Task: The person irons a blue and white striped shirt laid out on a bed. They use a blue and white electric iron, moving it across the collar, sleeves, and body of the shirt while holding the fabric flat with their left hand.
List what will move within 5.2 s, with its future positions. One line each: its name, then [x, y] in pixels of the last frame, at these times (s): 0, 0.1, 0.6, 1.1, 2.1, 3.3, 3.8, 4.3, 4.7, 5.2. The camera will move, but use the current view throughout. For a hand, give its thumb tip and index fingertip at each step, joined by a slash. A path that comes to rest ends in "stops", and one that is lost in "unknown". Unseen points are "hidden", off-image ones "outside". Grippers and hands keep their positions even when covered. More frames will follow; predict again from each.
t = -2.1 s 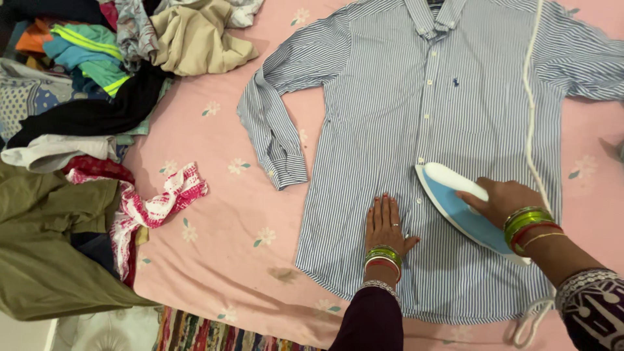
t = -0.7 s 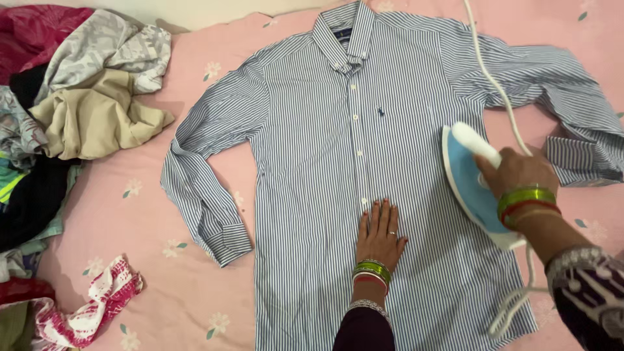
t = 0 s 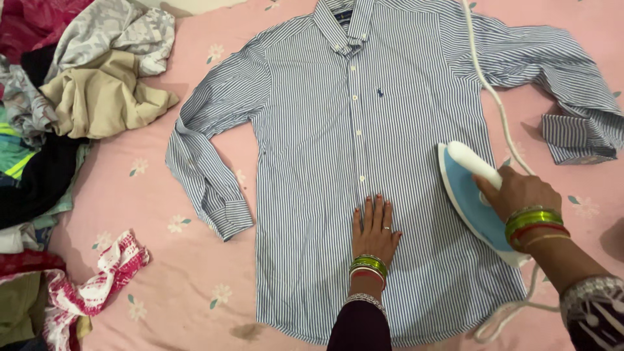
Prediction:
blue and white electric iron: [482, 200] [482, 198] [464, 213] [453, 222] [443, 219] [407, 211] [404, 209] [420, 243] [395, 240] [404, 252]
left hand: [402, 231]/[388, 201] [402, 237]/[388, 206] [400, 259]/[381, 225] [393, 274]/[375, 243] [368, 267]/[366, 263] [378, 284]/[351, 268] [366, 296]/[361, 268] [374, 291]/[326, 266] [375, 294]/[324, 268] [372, 301]/[318, 274]
right hand: [475, 179]/[503, 185] [475, 175]/[503, 180] [465, 205]/[483, 190] [452, 219]/[462, 195] [429, 206]/[448, 190] [393, 206]/[403, 185] [386, 202]/[401, 186] [413, 240]/[422, 218] [381, 238]/[390, 215] [393, 250]/[400, 227]

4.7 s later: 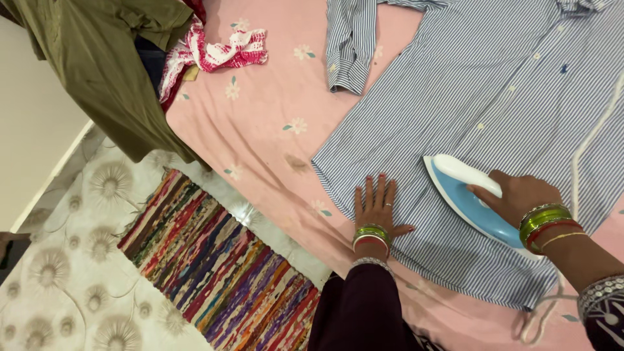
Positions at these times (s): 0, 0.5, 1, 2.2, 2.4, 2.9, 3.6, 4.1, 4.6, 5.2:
blue and white electric iron: [479, 202] [476, 218] [460, 223] [434, 225] [446, 248] [432, 237] [446, 257] [490, 287] [534, 313] [583, 327]
left hand: [414, 229]/[391, 178] [408, 231]/[383, 178] [380, 200]/[355, 172] [359, 195]/[352, 173] [358, 196]/[350, 173] [357, 193]/[352, 170] [354, 186]/[350, 165] [372, 187]/[360, 165] [433, 223]/[436, 193] [437, 232]/[437, 198]
right hand: [472, 189]/[493, 182] [470, 207]/[492, 198] [451, 216]/[471, 207] [430, 223]/[449, 212] [447, 251]/[460, 232] [436, 243]/[446, 225] [434, 270]/[446, 253] [478, 305]/[486, 284] [527, 338]/[532, 315] outside/[579, 324]

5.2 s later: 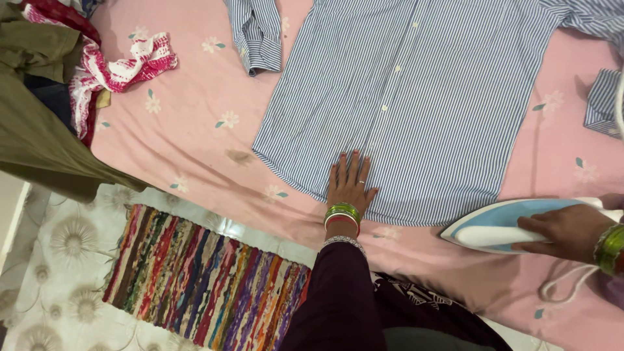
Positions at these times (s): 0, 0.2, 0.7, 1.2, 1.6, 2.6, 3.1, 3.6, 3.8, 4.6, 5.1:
blue and white electric iron: [521, 226] [514, 217] [483, 188] [486, 185] [499, 168] [514, 114] [513, 117] [519, 98] [519, 99] [532, 100] [535, 78]
left hand: [378, 188]/[367, 157] [375, 183]/[361, 153] [397, 180]/[385, 148] [404, 183]/[393, 150] [418, 180]/[407, 145] [442, 144]/[432, 109] [439, 137]/[431, 103] [445, 121]/[434, 86] [446, 114]/[433, 80] [442, 117]/[432, 82] [433, 121]/[425, 86]
right hand: [525, 251]/[518, 225] [527, 230]/[526, 212] [482, 179]/[505, 171] [480, 168]/[500, 179] [498, 145]/[524, 162] [519, 83]/[544, 103] [522, 90]/[549, 108] [524, 66]/[547, 87] [526, 68]/[550, 90] [536, 69]/[564, 87] [541, 45]/[567, 66]

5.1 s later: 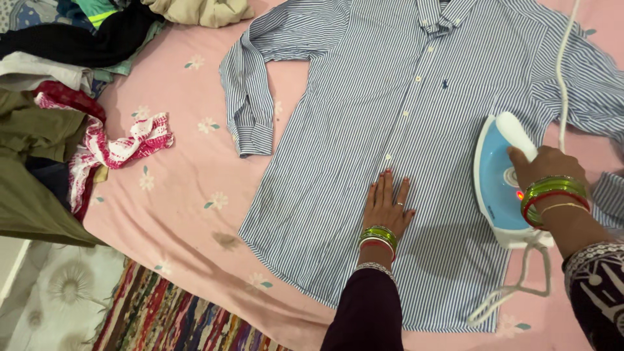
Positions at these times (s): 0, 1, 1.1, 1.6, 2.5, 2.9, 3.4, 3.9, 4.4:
blue and white electric iron: [508, 178] [461, 197] [450, 190] [430, 159] [422, 161] [420, 150] [422, 186] [396, 177] [399, 176]
left hand: [415, 210]/[406, 177] [397, 227]/[381, 193] [395, 227]/[380, 193] [395, 219]/[380, 187] [390, 212]/[374, 182] [385, 218]/[367, 187] [376, 225]/[358, 195] [374, 226]/[354, 197] [368, 234]/[348, 206]
right hand: [510, 152]/[537, 170] [451, 178]/[474, 180] [440, 166]/[463, 172] [418, 136]/[440, 141] [409, 139]/[435, 139] [409, 126]/[434, 133] [417, 175]/[446, 171] [385, 161]/[410, 157] [387, 159]/[411, 157]

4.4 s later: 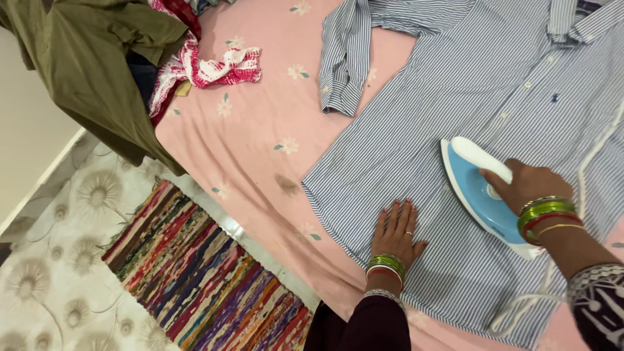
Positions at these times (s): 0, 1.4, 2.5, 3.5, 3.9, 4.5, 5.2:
blue and white electric iron: [487, 194] [455, 245] [450, 282] [476, 315] [487, 329] [518, 332] [539, 324]
left hand: [426, 240]/[414, 206] [385, 233]/[372, 206] [354, 233]/[360, 208] [380, 220]/[382, 195] [392, 220]/[395, 195] [420, 221]/[425, 195] [450, 253]/[457, 225]
right hand: [482, 173]/[506, 179] [446, 236]/[465, 228] [451, 283]/[467, 261] [474, 326]/[485, 305] [483, 341]/[497, 328] [514, 324]/[541, 330] [552, 303]/[567, 326]

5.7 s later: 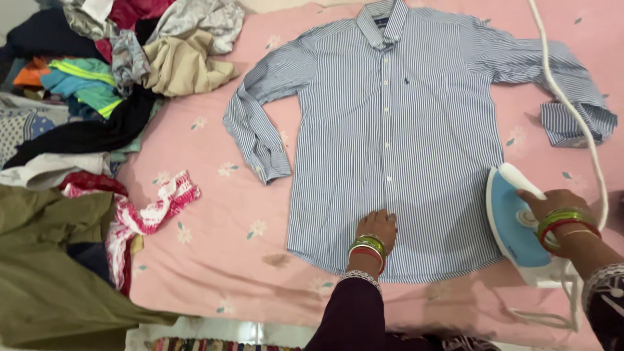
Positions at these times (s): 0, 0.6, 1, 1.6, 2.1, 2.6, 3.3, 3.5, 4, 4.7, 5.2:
blue and white electric iron: [524, 222] [476, 190] [482, 154] [480, 123] [477, 126] [477, 97] [472, 93] [475, 91] [472, 123] [487, 138] [471, 91]
left hand: [395, 230]/[392, 216] [408, 201]/[407, 178] [406, 195]/[401, 174] [406, 132]/[400, 110] [400, 113]/[392, 93] [395, 107]/[388, 88] [392, 104]/[386, 85] [393, 104]/[387, 84] [394, 106]/[387, 85] [391, 107]/[384, 88] [382, 101]/[374, 83]
right hand: [517, 190]/[537, 211] [475, 169]/[494, 182] [481, 126]/[500, 142] [480, 94]/[500, 112] [476, 99]/[494, 113] [476, 69]/[496, 86] [472, 65]/[493, 82] [472, 62]/[496, 76] [471, 95]/[493, 112] [475, 111]/[500, 126] [466, 64]/[490, 76]

